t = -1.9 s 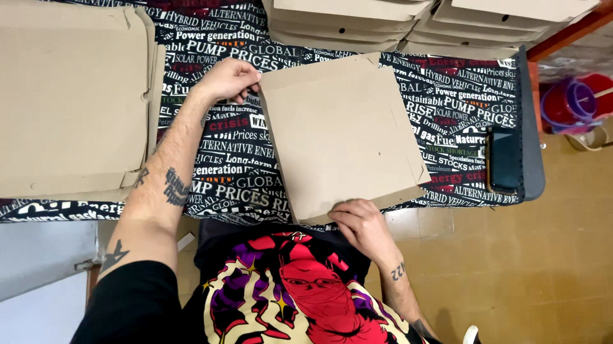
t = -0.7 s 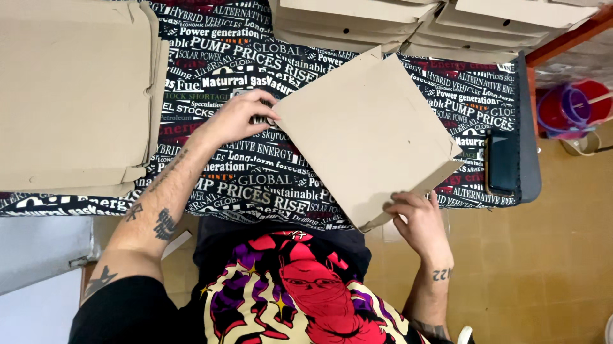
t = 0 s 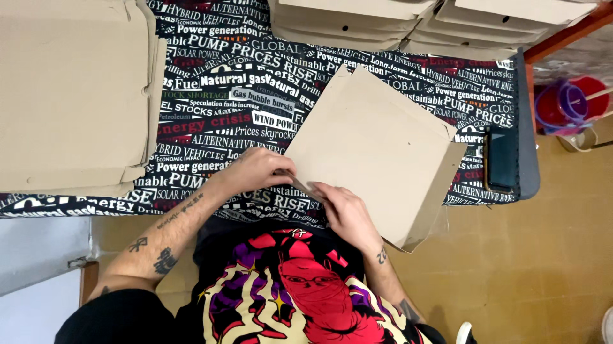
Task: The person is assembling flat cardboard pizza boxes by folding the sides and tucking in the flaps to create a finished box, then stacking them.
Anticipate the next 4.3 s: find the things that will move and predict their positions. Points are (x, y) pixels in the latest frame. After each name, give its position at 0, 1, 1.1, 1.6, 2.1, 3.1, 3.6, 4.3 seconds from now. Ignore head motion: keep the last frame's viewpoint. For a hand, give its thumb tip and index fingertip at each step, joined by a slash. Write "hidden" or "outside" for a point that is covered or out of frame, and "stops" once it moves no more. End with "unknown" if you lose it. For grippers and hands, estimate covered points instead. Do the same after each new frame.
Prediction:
brown cardboard pizza box lid: (374, 158) (382, 155) (382, 152) (402, 135) (400, 138) (410, 140) stops
brown cardboard pizza box base: (69, 91) (69, 91) (69, 91) (69, 91) (4, 111) (1, 113) (4, 108) (91, 105)
left hand: (294, 184)/(293, 177) (304, 191)/(303, 188) (308, 195)/(311, 188) (154, 129)/(136, 117) (141, 136)/(128, 138) (145, 94)/(120, 96) (151, 88)/(118, 92) (164, 138)/(172, 140)
right hand: (325, 205)/(313, 183) (326, 201)/(309, 190) (330, 203)/(313, 192) (377, 205)/(362, 191) (350, 204)/(345, 186) (350, 215)/(339, 197) (335, 208)/(332, 195) (317, 200)/(313, 183)

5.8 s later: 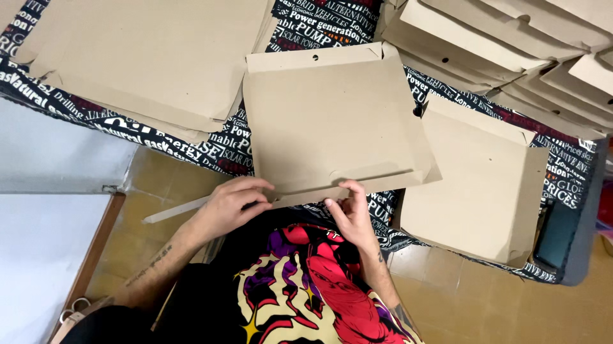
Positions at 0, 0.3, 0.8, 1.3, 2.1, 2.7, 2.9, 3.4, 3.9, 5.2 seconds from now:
brown cardboard pizza box lid: (474, 183) (474, 183) (474, 183) (474, 183) (474, 183) (474, 183) (474, 183) (474, 183) (487, 199) (412, 159)
brown cardboard pizza box base: (335, 124) (335, 125) (331, 122) (331, 124) (342, 182) (342, 188) (341, 187) (322, 124) (350, 135) (405, 160)
left hand: (272, 205)/(265, 204) (274, 216)/(268, 206) (275, 209)/(273, 204) (268, 207)/(264, 203) (208, 209)/(214, 210) (215, 210)/(219, 212) (216, 207)/(222, 209) (228, 175)/(230, 177) (254, 195)/(253, 191) (326, 192)/(328, 179)
right hand: (328, 201)/(341, 183) (334, 200)/(344, 185) (332, 206)/(343, 193) (339, 222)/(337, 206) (491, 169)/(471, 155) (468, 157)/(443, 145) (476, 163)/(452, 145) (503, 274)/(483, 285) (490, 272)/(484, 268) (363, 209)/(376, 191)

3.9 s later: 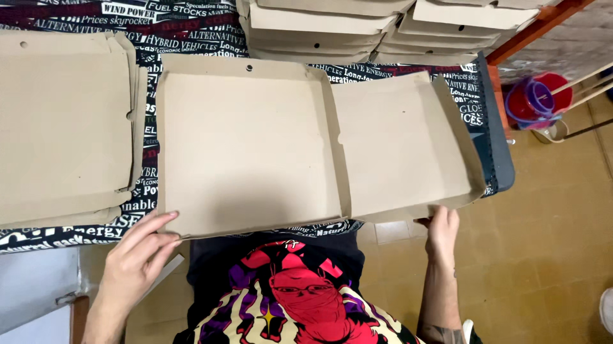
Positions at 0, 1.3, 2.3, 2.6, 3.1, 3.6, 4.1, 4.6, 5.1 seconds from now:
brown cardboard pizza box lid: (404, 146) (323, 141) (328, 139) (326, 137) (322, 139) (321, 138) (444, 52) outside outside
brown cardboard pizza box base: (251, 146) (316, 145) hidden hidden hidden hidden hidden hidden hidden
left hand: (180, 244)/(177, 240) (264, 204)/(260, 192) (274, 199)/(256, 147) (273, 82)/(254, 67) (271, 63)/(272, 66) (247, 58)/(256, 62) outside outside outside
right hand: (434, 207)/(430, 206) (296, 207)/(296, 186) (383, 198)/(405, 183) (390, 197)/(393, 189) (389, 197)/(395, 186) (384, 205)/(408, 172) (511, 162)/(543, 120) outside outside

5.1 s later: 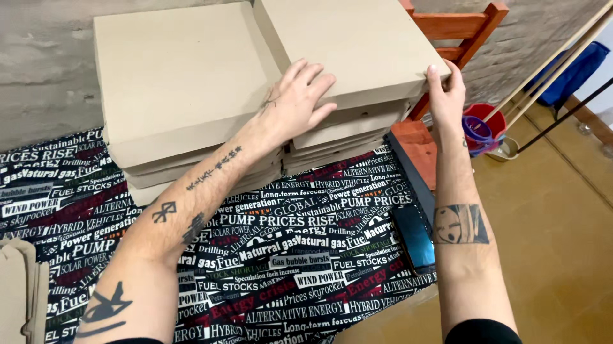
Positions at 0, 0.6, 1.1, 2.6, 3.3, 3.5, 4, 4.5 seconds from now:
brown cardboard pizza box lid: (350, 40) (362, 31) (366, 28) (347, 20) (91, 221) stops
flat cardboard pizza box blank: (14, 291) hidden hidden hidden outside outside outside outside
left hand: (337, 112)/(337, 83) outside outside (300, 28)/(282, 11) outside outside outside outside
right hand: (435, 68)/(442, 60) (374, 95)/(384, 71) (372, 96)/(384, 73) (369, 89)/(384, 61) (286, 269)/(294, 235) (272, 297)/(274, 266) (271, 299)/(275, 270) (259, 319)/(259, 293)

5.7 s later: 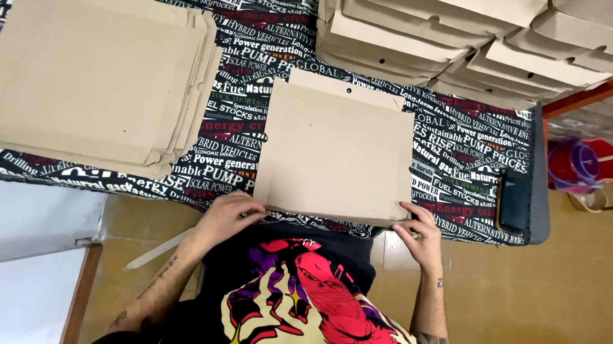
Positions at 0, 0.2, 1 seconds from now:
flat cardboard pizza box blank: (335, 148) (339, 148) (349, 152)
left hand: (263, 216)/(267, 214) (275, 210)/(273, 208) (287, 212)/(288, 206)
right hand: (393, 226)/(397, 228) (392, 226)/(396, 227) (504, 198)/(522, 208)

